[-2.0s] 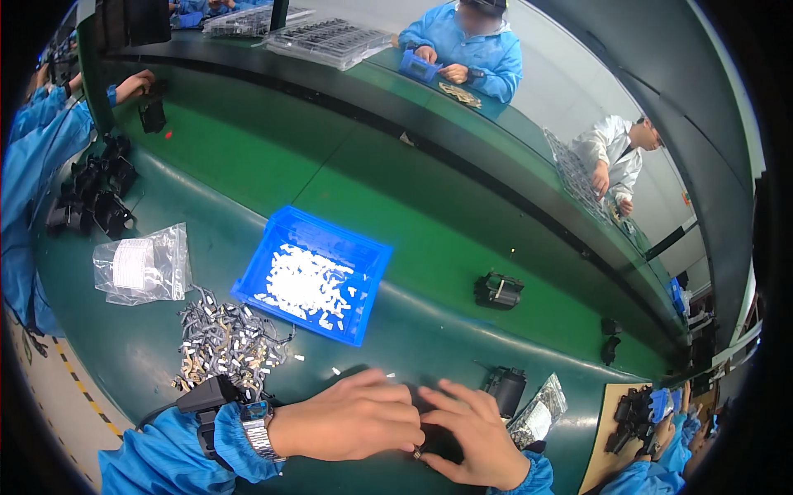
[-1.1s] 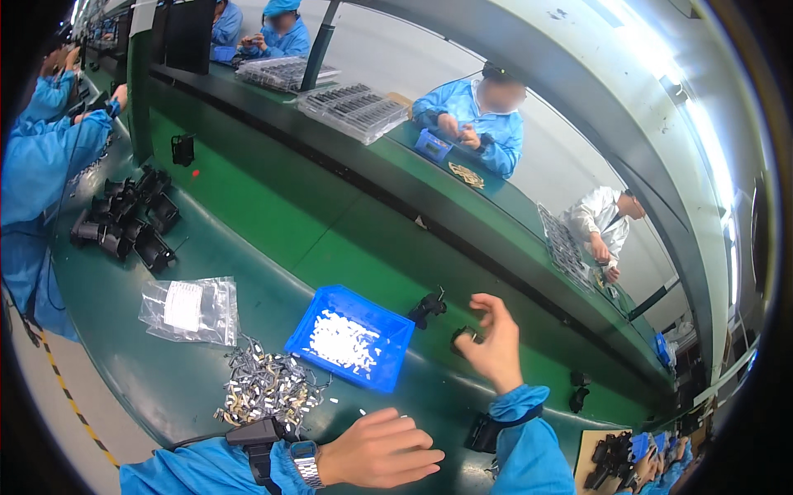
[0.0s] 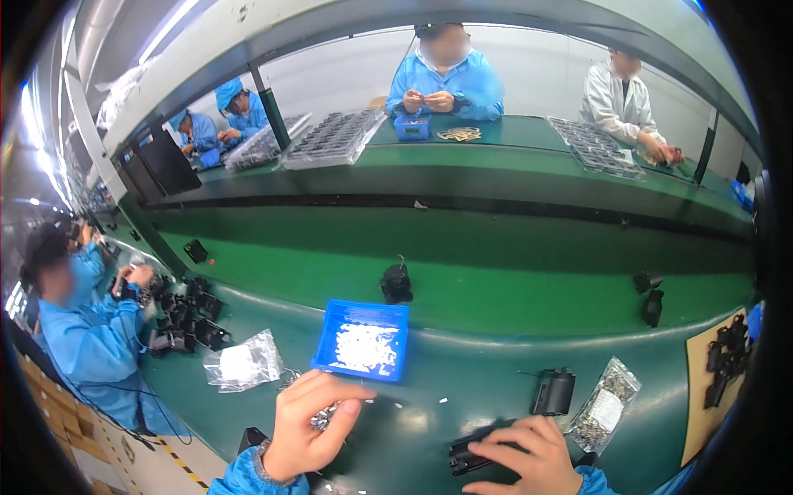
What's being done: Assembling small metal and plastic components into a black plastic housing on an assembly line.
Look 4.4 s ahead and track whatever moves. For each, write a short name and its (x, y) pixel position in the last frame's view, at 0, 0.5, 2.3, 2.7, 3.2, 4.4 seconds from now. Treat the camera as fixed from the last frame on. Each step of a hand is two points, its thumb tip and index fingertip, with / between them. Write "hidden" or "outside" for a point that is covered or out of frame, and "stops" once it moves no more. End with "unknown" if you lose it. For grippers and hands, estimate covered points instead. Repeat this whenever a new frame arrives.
thin bent metal strip: hidden hidden hidden (381, 431) (460, 469) (473, 481)
left hand: (350, 402)/(362, 393) (345, 411)/(344, 404) (298, 400)/(298, 397) (358, 433)/(361, 423) (446, 470)/(449, 462) (436, 458)/(442, 449)
right hand: (473, 487)/(480, 450) (466, 473)/(471, 437) (468, 475)/(473, 441) (473, 473)/(479, 441) (466, 478)/(478, 463) (469, 492)/(477, 485)

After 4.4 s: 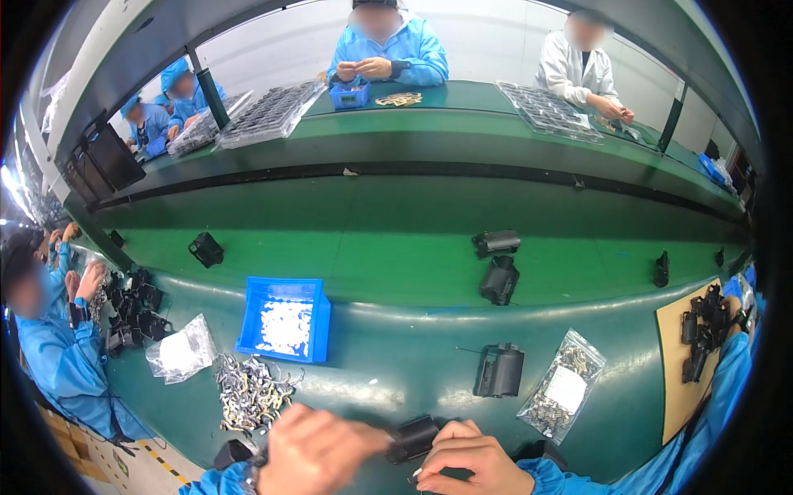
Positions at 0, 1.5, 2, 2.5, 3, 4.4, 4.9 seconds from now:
thin bent metal strip: (419, 473) (442, 448) (452, 444) (435, 440) (435, 448) (422, 468) (428, 467)
left hand: (374, 448)/(378, 439) (428, 449)/(429, 439) (424, 450)/(427, 439) (308, 353)/(310, 343) (424, 450)/(419, 443) (410, 464)/(423, 443) (412, 462)/(427, 440)
right hand: (416, 485)/(423, 477) (434, 453)/(447, 441) (441, 445)/(451, 440) (445, 445)/(452, 443) (437, 453)/(443, 445) (445, 492)/(439, 481) (448, 487)/(445, 479)

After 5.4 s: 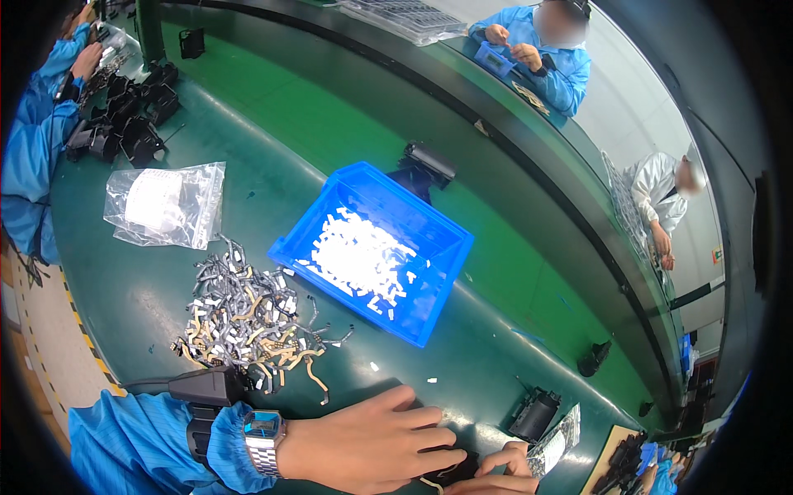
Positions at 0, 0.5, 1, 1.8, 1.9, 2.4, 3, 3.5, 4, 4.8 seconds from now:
black plastic housing: (451, 468) (450, 467) (439, 467) (424, 476) (423, 476) (443, 471) (445, 449) (437, 447) (433, 434) (499, 267)
black plastic housing: (593, 359) (593, 359) (593, 359) (593, 359) (593, 359) (593, 359) (593, 359) (593, 359) (593, 359) (550, 297)
thin bent metal strip: (431, 484) (422, 484) (419, 483) (418, 479) (417, 479) (417, 483) (450, 442) (442, 440) hidden hidden
left hand: (416, 480)/(452, 463) (412, 481)/(453, 459) (400, 476)/(401, 463) (387, 461)/(385, 455) (387, 460)/(384, 455) (412, 478)/(407, 471) (412, 482)/(396, 470) (405, 484)/(389, 471) (415, 466)/(421, 457) (441, 462)/(466, 442)
right hand: outside outside (419, 494)/(430, 488) (403, 493)/(428, 454) (403, 493)/(428, 455) (410, 492)/(432, 456) (428, 488)/(440, 480) (423, 490)/(432, 486) (453, 458)/(462, 435) (543, 300)/(582, 226)

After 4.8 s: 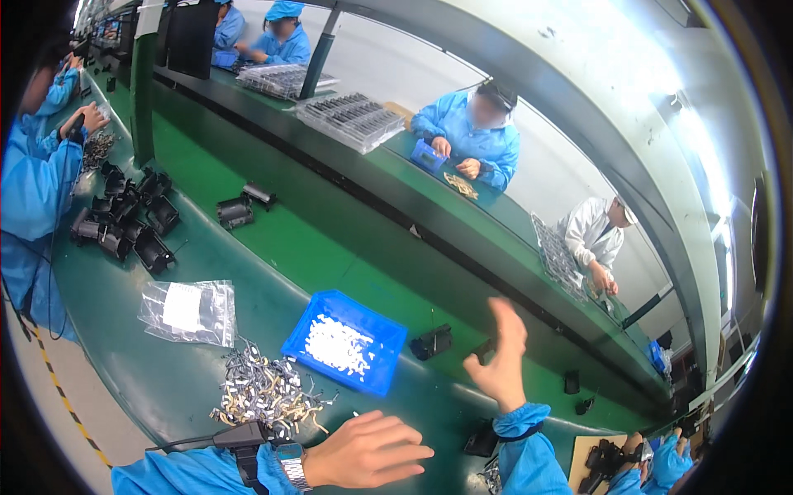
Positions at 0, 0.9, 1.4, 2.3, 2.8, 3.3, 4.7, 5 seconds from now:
black plastic housing: (483, 353) (410, 473) (421, 481) stops
thin bent metal strip: hidden hidden hidden (422, 339) (411, 383) (416, 457) (408, 445) (403, 448)
left hand: (415, 470)/(428, 454) (396, 464)/(402, 447) (405, 453)/(412, 446) (409, 452)/(411, 447) (404, 451)/(407, 446) (398, 468)/(409, 462) (383, 458)/(389, 447) (386, 444)/(396, 439)
right hand: (472, 357)/(493, 301) outside/(402, 484) (446, 355)/(447, 346) (419, 351)/(426, 350) (426, 393)/(428, 394) (413, 468)/(402, 464) (479, 494)/(475, 490) (497, 474)/(461, 463)

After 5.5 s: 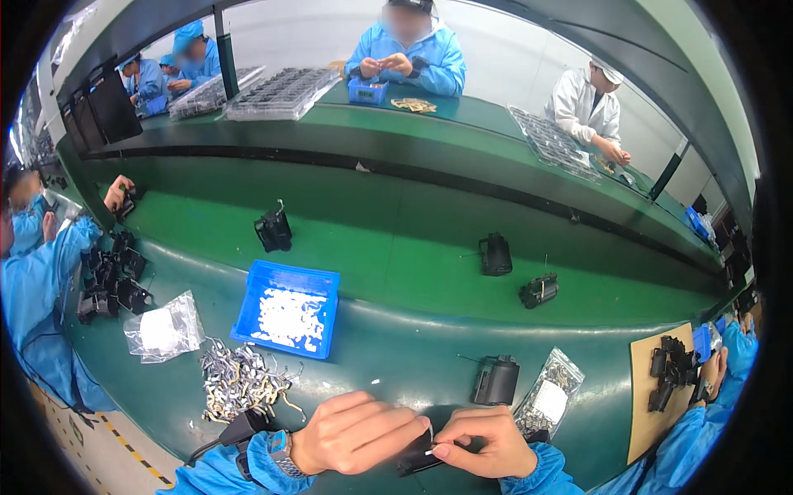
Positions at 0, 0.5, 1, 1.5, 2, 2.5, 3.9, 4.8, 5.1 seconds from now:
thin bent metal strip: (432, 445) (444, 438) (436, 442) (435, 451) (434, 460) (436, 475) (416, 466) hidden hidden
left hand: (398, 432)/(419, 418) (424, 451)/(426, 440) (346, 376)/(350, 376) (416, 455)/(416, 439) (418, 457)/(425, 444) (410, 478)/(426, 443) (405, 467)/(405, 436) (385, 456)/(389, 449) (387, 454)/(385, 450)
right hand: (432, 450)/(436, 443) (440, 442)/(445, 438) (443, 442)/(449, 438) (425, 457)/(429, 452) (438, 462)/(446, 451) (460, 487)/(457, 474) (429, 473)/(426, 462) (416, 473)/(422, 432) (418, 477)/(419, 439)

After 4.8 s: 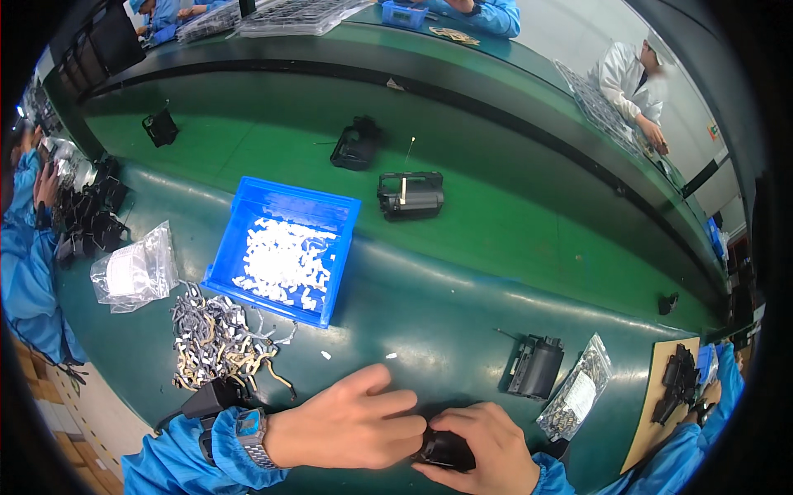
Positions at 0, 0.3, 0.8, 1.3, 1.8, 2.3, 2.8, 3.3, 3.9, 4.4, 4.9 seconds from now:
black plastic housing: (446, 449) (443, 455) (450, 436) (443, 412) (436, 412) (422, 439) (504, 235) (396, 164) stops
black plastic housing: (668, 303) (668, 303) (668, 303) (668, 303) (668, 303) (668, 303) (668, 303) (622, 356) (550, 412) (421, 471) outside
left hand: (389, 443)/(396, 436) (392, 441)/(390, 438) (417, 448)/(431, 439) (420, 454)/(422, 444) (418, 454)/(422, 443) (430, 438)/(432, 426) (446, 450)/(452, 426) (438, 433)/(455, 411) (415, 417)/(420, 399) (405, 410)/(413, 389) outside/(447, 488)
right hand: (423, 467)/(440, 421) (424, 471)/(435, 430) (439, 464)/(440, 427) (449, 458)/(455, 447) (445, 459)/(450, 455) (457, 438)/(460, 423) (497, 264)/(520, 201) (598, 235)/(619, 192) (491, 417)/(528, 376) (405, 478)/(434, 443) (456, 490)/(493, 432)

